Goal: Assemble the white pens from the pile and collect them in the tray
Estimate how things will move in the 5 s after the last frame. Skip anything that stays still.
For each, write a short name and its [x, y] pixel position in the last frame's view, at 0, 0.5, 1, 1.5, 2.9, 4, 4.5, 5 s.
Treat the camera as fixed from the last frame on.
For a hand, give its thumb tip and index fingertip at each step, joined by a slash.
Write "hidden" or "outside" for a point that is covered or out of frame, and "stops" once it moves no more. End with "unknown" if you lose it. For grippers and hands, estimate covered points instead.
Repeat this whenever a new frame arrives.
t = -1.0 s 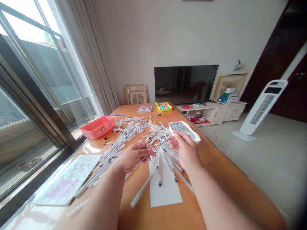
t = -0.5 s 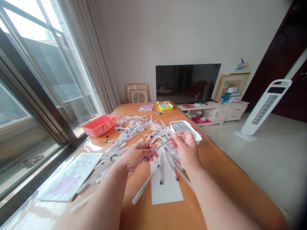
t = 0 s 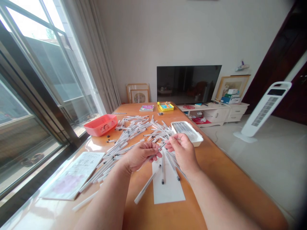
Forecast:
white pen barrel: [151, 157] [156, 148] [162, 139] [155, 143] [160, 143] [158, 145] stops
left hand: [160, 150]/[159, 151] [155, 146]/[155, 147] [139, 135]/[142, 140] [130, 135]/[133, 140] [149, 141]/[150, 144] [156, 147]/[155, 151] [156, 148]/[156, 150] [157, 150]/[156, 152]
right hand: [172, 137]/[173, 138] [162, 150]/[155, 142] [163, 141]/[159, 137] [154, 146]/[153, 147] [159, 140]/[159, 138] [157, 144]/[157, 143] [156, 145]/[156, 143] [156, 146]/[158, 149]

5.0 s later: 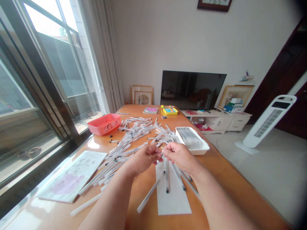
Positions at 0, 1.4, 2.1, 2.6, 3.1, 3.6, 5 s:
white pen barrel: [164, 151] [163, 149] [164, 149] [167, 148] [169, 146] [169, 147] [177, 138]
left hand: [165, 155]/[163, 158] [164, 156]/[163, 157] [164, 155]/[163, 155] [163, 154]/[162, 160] [164, 151]/[162, 158] [163, 154]/[162, 157] [140, 139]/[139, 139]
right hand: [163, 151]/[165, 154] [164, 146]/[169, 157] [165, 146]/[168, 155] [167, 145]/[171, 153] [169, 143]/[172, 151] [169, 142]/[173, 150] [175, 139]/[175, 142]

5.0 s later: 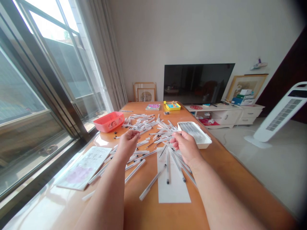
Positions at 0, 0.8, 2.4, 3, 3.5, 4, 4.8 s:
left hand: [141, 134]/[140, 134] [139, 154]/[141, 151] unknown
right hand: [174, 133]/[174, 136] [176, 132]/[178, 136] [176, 133]/[177, 136] [177, 132]/[178, 136] [178, 131]/[179, 135] [179, 130]/[180, 134] [179, 129]/[179, 132]

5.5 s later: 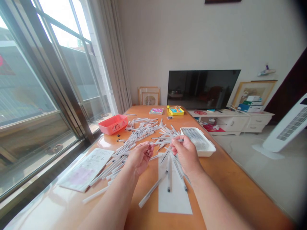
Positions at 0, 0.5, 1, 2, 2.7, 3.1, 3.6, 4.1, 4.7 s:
white pen barrel: [173, 140] [166, 144] [157, 148] [155, 148] [153, 143] [152, 142] [150, 140] [163, 135] [201, 127]
translucent pen cap: [151, 145] [152, 144] [151, 146] [150, 145] [144, 140] [142, 140] [141, 137] [154, 140] hidden
left hand: [149, 144]/[149, 143] [150, 144]/[149, 144] [149, 142]/[148, 144] [148, 141]/[147, 143] [141, 139]/[140, 140] [140, 139]/[139, 139] [140, 138]/[138, 136] [150, 143]/[150, 141] [151, 142]/[150, 143]
right hand: [173, 138]/[175, 140] [168, 143]/[171, 144] [161, 149]/[161, 149] [158, 148]/[158, 149] [167, 143]/[166, 145] [166, 144]/[165, 149] [163, 144]/[163, 148] [157, 138]/[157, 140] [200, 133]/[202, 135]

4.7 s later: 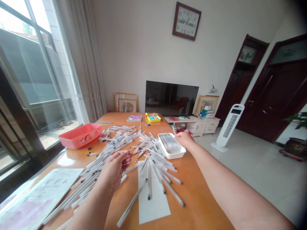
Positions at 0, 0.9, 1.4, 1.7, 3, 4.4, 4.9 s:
white pen barrel: hidden hidden hidden hidden hidden [142, 164] [162, 145]
left hand: [130, 152]/[129, 153] [128, 151]/[127, 153] [125, 151]/[124, 151] [113, 149]/[112, 150] [107, 164]/[109, 162] [137, 158]/[135, 157] [134, 159]/[134, 160]
right hand: [174, 138]/[176, 140] [180, 143]/[180, 144] [180, 144]/[178, 144] [180, 144]/[179, 144] [163, 154]/[162, 158] [140, 167]/[135, 158] [161, 149]/[160, 149]

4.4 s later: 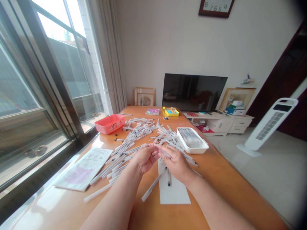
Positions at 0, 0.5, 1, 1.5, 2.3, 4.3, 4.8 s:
white pen barrel: [163, 152] [182, 136] [185, 137] [183, 137] [169, 149] [178, 143] [178, 143]
thin black ink refill: hidden [159, 142] [160, 143] [157, 143] [163, 132] hidden hidden
left hand: [158, 146]/[155, 145] [154, 148]/[154, 148] [158, 148]/[157, 148] [154, 148]/[155, 146] [167, 136]/[164, 138] [159, 142]/[159, 141] unknown
right hand: [162, 154]/[157, 146] [182, 141]/[180, 140] [183, 140]/[181, 137] [182, 141]/[179, 138] [171, 155]/[166, 154] [176, 145]/[172, 142] [176, 146]/[173, 143]

